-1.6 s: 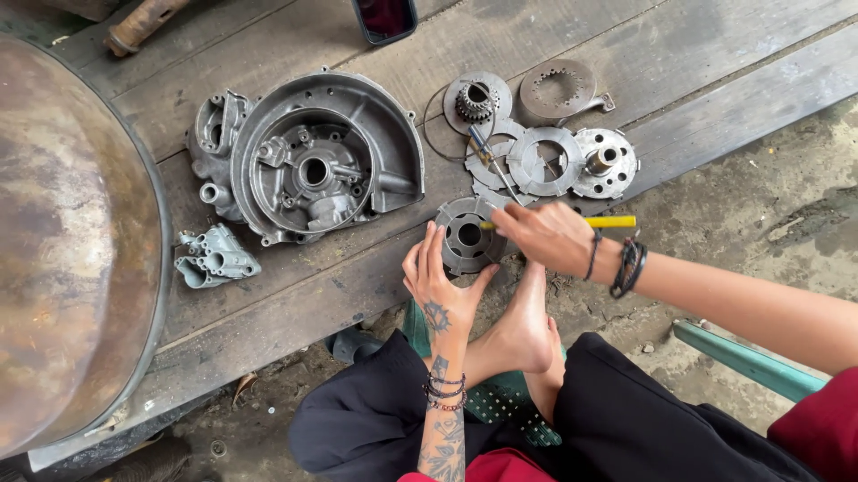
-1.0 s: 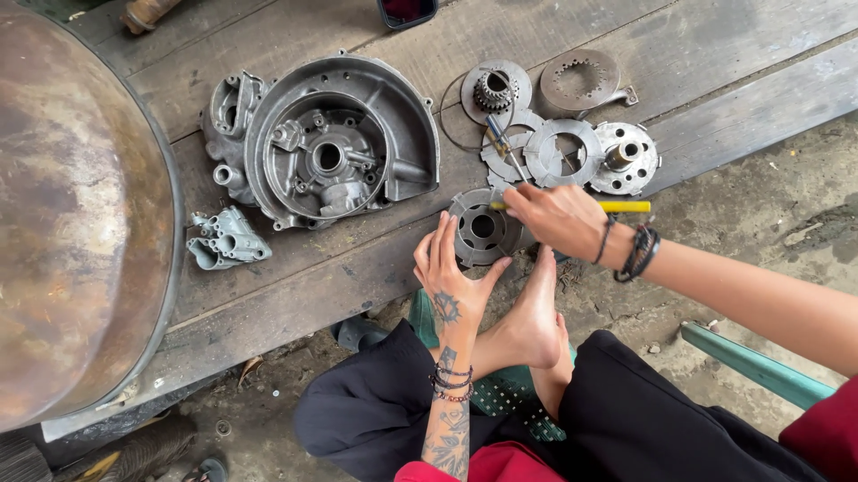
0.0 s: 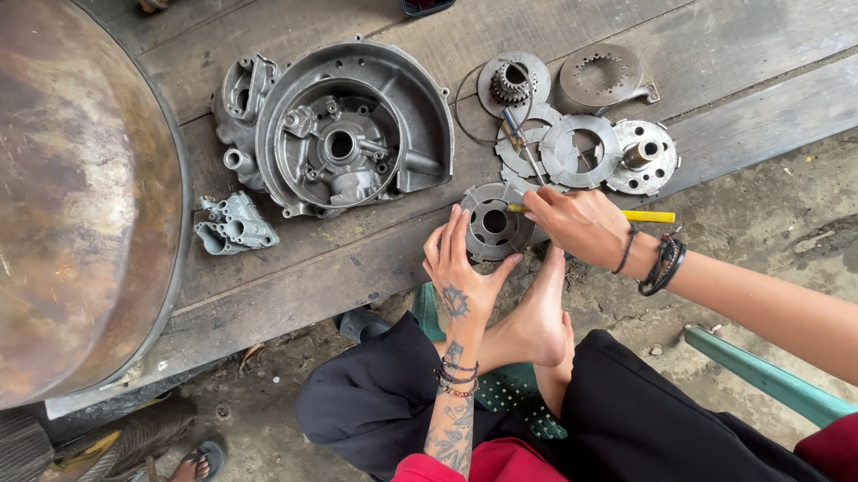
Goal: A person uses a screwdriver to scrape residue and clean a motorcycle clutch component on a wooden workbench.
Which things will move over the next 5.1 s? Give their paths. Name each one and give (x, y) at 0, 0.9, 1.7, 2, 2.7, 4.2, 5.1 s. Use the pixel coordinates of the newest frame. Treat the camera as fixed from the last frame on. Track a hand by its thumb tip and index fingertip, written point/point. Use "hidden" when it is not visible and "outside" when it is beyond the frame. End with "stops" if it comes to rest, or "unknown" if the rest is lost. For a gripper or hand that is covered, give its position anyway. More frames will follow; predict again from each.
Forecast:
yellow-handled scraping tool: (591, 213) (578, 189) (551, 198) (545, 197) (539, 189) (534, 197) (553, 223)
left hand: (525, 255)/(468, 213) (523, 254)/(468, 214) (522, 252)/(468, 214) (523, 251)/(467, 212) (521, 252)/(464, 209) (516, 254)/(430, 212) (517, 255)/(444, 209)
right hand: (531, 211)/(534, 206) (518, 193)/(521, 189) (498, 199)/(496, 190) (491, 201)/(490, 193) (484, 193)/(485, 187) (478, 206)/(479, 201) (499, 246)/(502, 244)

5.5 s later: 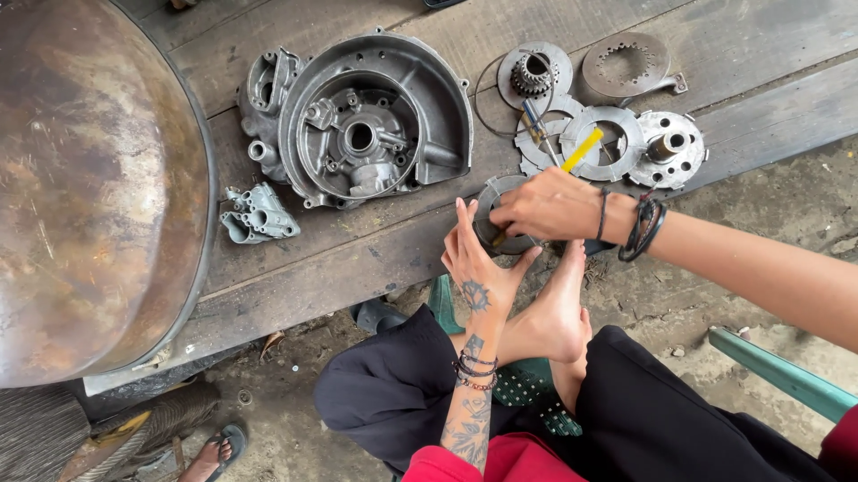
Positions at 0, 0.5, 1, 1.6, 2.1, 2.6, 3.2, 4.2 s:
yellow-handled scraping tool: (547, 187) (578, 192) (639, 214) (676, 213) (674, 218) (634, 240) (600, 229) hidden
left hand: (540, 249)/(459, 201) (538, 246)/(458, 199) (540, 254)/(482, 204) (525, 252)/(525, 246) (481, 214)/(482, 219) (483, 213)/(472, 210) (545, 241)/(483, 191) (546, 241)/(486, 189)
right hand: (507, 232)/(504, 230) (519, 223)/(521, 219) (564, 232)/(571, 227) (601, 221)/(608, 211) (600, 224)/(599, 206) (587, 221)/(571, 208) (546, 214)/(544, 206) (545, 215)/(542, 208)

